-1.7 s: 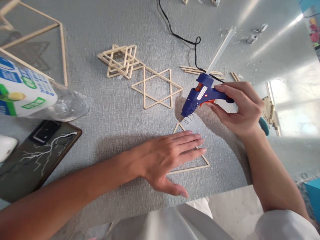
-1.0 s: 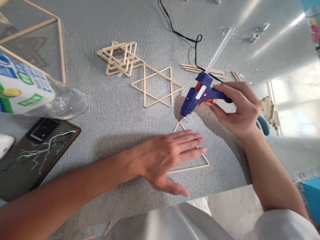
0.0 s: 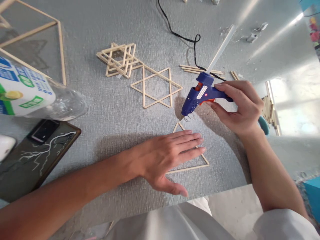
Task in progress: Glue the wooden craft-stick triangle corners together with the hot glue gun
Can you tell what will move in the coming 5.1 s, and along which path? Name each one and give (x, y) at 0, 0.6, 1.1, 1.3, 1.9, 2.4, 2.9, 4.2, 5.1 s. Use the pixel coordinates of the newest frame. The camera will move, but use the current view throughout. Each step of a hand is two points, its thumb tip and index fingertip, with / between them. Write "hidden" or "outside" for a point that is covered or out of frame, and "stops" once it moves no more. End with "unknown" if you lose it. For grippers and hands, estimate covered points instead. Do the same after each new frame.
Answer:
blue hot glue gun: (202, 93) (203, 92) (201, 92) (209, 85) (220, 74) (220, 73) (221, 75) hidden hidden
left hand: (190, 200)/(204, 151) (191, 199)/(204, 150) (190, 196)/(204, 150) (190, 198)/(204, 150) (186, 199)/(205, 151) (185, 201)/(206, 153) (187, 199)/(212, 155) unknown
right hand: (206, 106)/(213, 86) (205, 108)/(211, 86) (207, 106)/(211, 85) (209, 103)/(219, 79) (217, 93)/(227, 72) (218, 91)/(227, 71) (222, 91)/(227, 74) unknown

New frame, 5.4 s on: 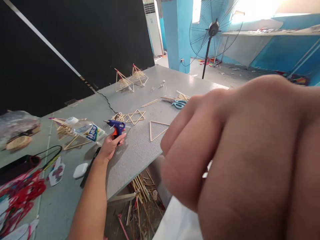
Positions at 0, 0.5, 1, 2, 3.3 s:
blue hot glue gun: hidden hidden (125, 132) (129, 136) (134, 158)

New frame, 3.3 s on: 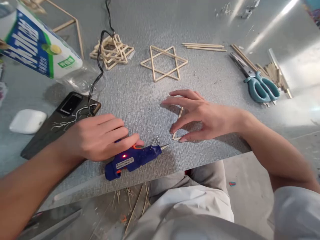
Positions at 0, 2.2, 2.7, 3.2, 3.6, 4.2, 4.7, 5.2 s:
blue hot glue gun: (130, 157) hidden (137, 156) stops

